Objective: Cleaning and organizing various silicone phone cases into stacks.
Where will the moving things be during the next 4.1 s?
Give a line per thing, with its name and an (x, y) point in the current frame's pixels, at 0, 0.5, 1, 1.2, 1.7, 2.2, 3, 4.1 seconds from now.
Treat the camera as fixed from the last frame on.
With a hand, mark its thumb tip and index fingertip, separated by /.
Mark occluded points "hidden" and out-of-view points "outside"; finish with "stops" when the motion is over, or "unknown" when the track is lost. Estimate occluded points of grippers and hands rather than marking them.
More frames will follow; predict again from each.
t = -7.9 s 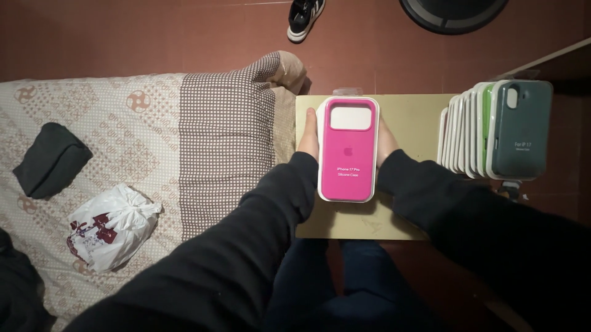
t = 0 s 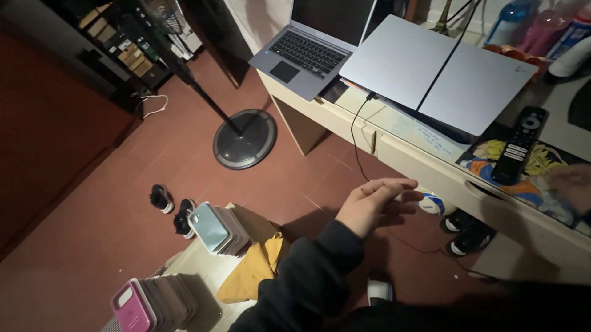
thin rubber band: hidden hidden hidden hidden (368, 179) (231, 245) outside (133, 313)
left hand: (392, 181)/(413, 183) (396, 179)/(416, 180) (403, 174)/(424, 178) (404, 177)/(421, 175) (335, 175)/(345, 175) (215, 262)/(223, 258) outside (119, 324)/(114, 329)

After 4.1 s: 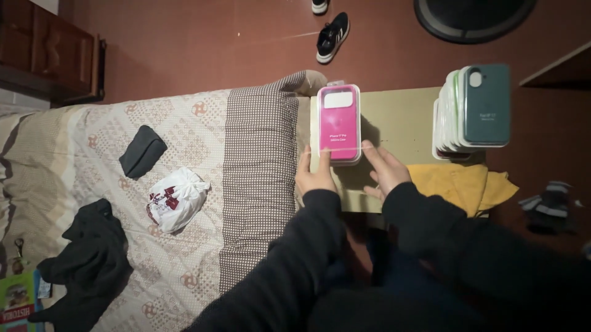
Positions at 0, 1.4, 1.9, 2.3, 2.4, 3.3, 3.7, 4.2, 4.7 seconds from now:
stack of packaged phone cases with pink front case: (339, 124) (332, 124) (335, 125) (340, 126) (340, 126) (356, 137) (354, 143) (349, 135) (372, 115)
thin rubber band: (340, 149) (337, 141) (339, 141) (346, 144) (345, 144) (360, 154) (361, 158) (357, 145) (377, 125)
left hand: (327, 150)/(308, 144) (332, 143)/(310, 132) (329, 144)/(327, 139) (329, 145)/(331, 145) (321, 142)/(329, 146) (316, 133)/(312, 130) (344, 139)/(337, 137) (325, 131)/(343, 130) (315, 104)/(351, 97)
right hand: (368, 145)/(379, 151) (367, 129)/(355, 140) (368, 134)/(356, 141) (378, 149)/(368, 145) (378, 150)/(367, 146) (381, 144)/(372, 146) (380, 143)/(369, 145) (393, 143)/(383, 144) (448, 103)/(419, 125)

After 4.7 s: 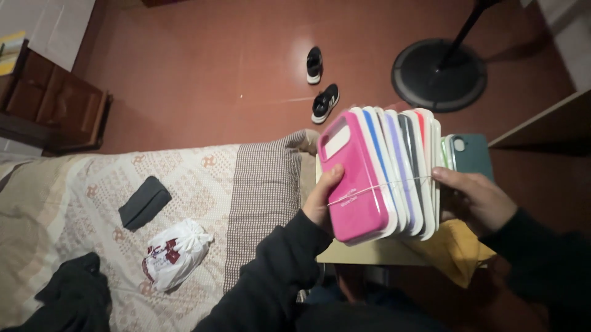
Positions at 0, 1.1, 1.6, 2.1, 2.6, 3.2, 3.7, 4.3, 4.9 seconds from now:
stack of packaged phone cases with pink front case: (379, 175) (378, 264) (367, 276) (359, 272) (364, 268) (364, 262) (366, 260) (364, 262) (362, 265)
thin rubber band: (384, 184) (378, 263) (372, 299) (363, 294) (368, 289) (370, 283) (377, 280) (375, 284) (371, 288)
left hand: (336, 167)/(361, 161) (355, 234)/(370, 244) (329, 241)/(344, 255) (326, 259)/(327, 261) (332, 264)/(332, 262) (343, 262)/(332, 247) (354, 276)/(335, 251) (349, 273)/(333, 252) (347, 270)/(333, 247)
right hand: (441, 170)/(417, 185) (399, 243)/(382, 248) (383, 241)/(369, 275) (398, 266)/(390, 263) (380, 271)/(396, 261) (390, 267)/(394, 253) (401, 267)/(396, 250) (398, 256)/(391, 247) (397, 269)/(377, 237)

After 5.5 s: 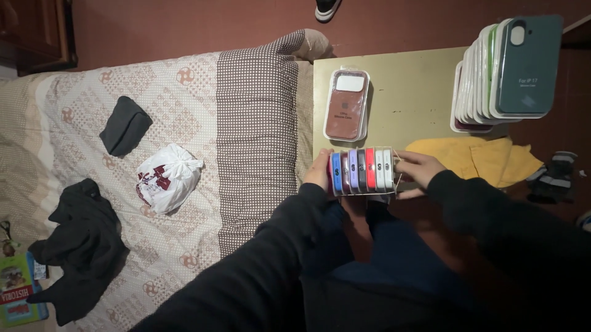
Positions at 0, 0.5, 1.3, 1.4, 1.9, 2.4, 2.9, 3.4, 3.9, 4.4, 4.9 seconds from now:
stack of packaged phone cases with pink front case: (363, 172) (371, 177) (371, 180) (371, 181) (370, 174) (368, 172) (371, 173) (369, 164) (376, 172) (377, 171) (366, 171)
thin rubber band: (368, 194) (372, 200) hidden hidden hidden hidden hidden (366, 151) (375, 169) (378, 162) (376, 162)
packaged brown silicone phone case: (347, 105) (347, 105) (347, 105) (347, 105) (347, 105) (347, 105) (347, 105) (347, 105) (341, 102) (368, 77) (504, 181)
left hand: (323, 151)/(335, 151) (335, 170)/(335, 166) (336, 173)/(332, 174) (336, 172)/(332, 173) (333, 170)/(331, 172) (331, 167)/(336, 164) (362, 175)/(350, 151) (372, 185)/(359, 151) (371, 182)/(369, 169) (381, 173)/(367, 169) (379, 173)/(368, 176)
right hand: (398, 162)/(394, 154) (406, 175)/(404, 155) (409, 175)/(406, 171) (410, 177)/(406, 172) (409, 175)/(405, 172) (415, 160)/(403, 163) (425, 143)/(388, 155) (418, 127)/(395, 142) (354, 107)/(382, 97) (380, 89)/(390, 80) (450, 186)/(443, 155)

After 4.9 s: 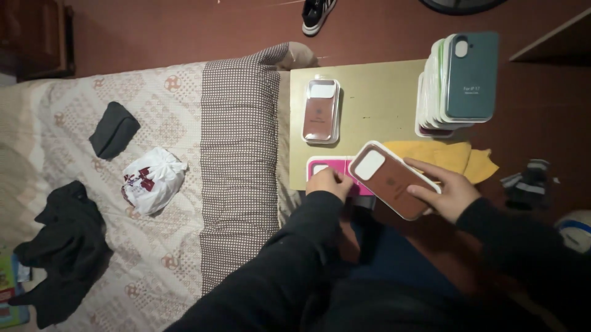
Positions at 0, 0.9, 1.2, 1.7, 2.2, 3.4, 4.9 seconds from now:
stack of packaged phone cases with pink front case: (344, 177) (344, 177) (336, 178) (338, 179) (349, 179) (344, 178) (368, 188)
thin rubber band: (346, 168) (338, 175) (345, 172) (339, 170) (329, 169) (343, 179) (362, 188)
packaged brown silicone phone case: (394, 180) (352, 185) (347, 187) (349, 185) (338, 186) (320, 182) (360, 179)
left hand: (349, 178)/(340, 182) (331, 187)/(339, 175) (340, 197)/(348, 174) (335, 196)/(340, 181) (317, 167)/(312, 158) (350, 201)/(343, 201) (324, 151)/(338, 160)
right hand: (411, 190)/(405, 161) (394, 176)/(372, 156) (390, 179)/(368, 158) (386, 174)/(392, 157) (374, 176)/(384, 161) (352, 198)/(348, 154) (414, 152)/(388, 166)

